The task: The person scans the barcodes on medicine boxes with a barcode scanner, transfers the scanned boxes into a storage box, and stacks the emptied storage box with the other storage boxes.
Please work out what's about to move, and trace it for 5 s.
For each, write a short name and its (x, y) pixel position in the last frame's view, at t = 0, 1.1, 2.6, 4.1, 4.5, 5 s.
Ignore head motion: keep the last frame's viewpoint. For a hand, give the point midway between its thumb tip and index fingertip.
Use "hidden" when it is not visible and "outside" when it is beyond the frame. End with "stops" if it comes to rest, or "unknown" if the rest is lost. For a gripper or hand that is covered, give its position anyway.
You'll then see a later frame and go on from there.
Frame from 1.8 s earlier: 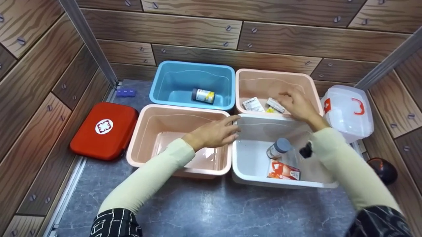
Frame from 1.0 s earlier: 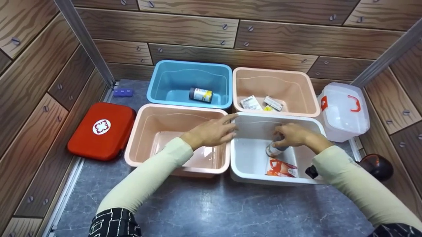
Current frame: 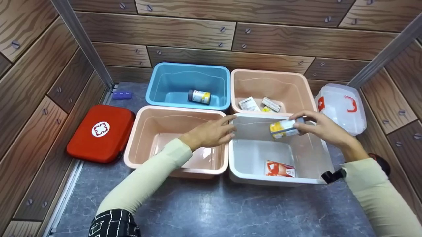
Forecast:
white and yellow medicine bottle with grey cap: (286, 128) (344, 127) hidden (235, 79) (221, 81) (210, 102)
right hand: (296, 126) (354, 133) unknown

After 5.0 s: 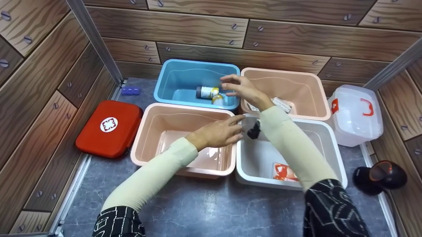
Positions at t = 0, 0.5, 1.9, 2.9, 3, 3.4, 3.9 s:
red and white medicine box: (286, 172) (286, 172) (287, 170) (295, 143) (292, 139) (296, 134) (296, 133)
right hand: (229, 87) (265, 116) (282, 166) (296, 139) (300, 136) (305, 136) (307, 134)

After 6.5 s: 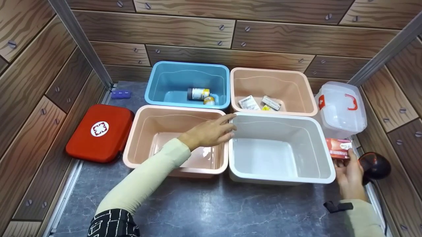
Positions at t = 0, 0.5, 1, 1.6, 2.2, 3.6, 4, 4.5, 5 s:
red and white medicine box: hidden (345, 135) (317, 110) (287, 83) (263, 96) (261, 100) stops

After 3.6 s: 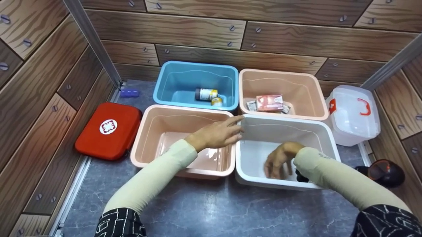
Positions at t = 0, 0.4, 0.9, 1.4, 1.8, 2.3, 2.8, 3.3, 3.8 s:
white plastic storage box: (288, 152) (288, 152) (288, 152) (288, 152) (288, 152) (288, 152) (289, 154) (304, 146) (311, 122)
left hand: (247, 137) (248, 137) (248, 137) (247, 137) (247, 137) (250, 123) (250, 121) (256, 110) (251, 78)
right hand: (277, 180) (288, 184) (251, 175) (286, 148) (332, 149) (345, 169) (347, 171) (370, 164) (393, 144)

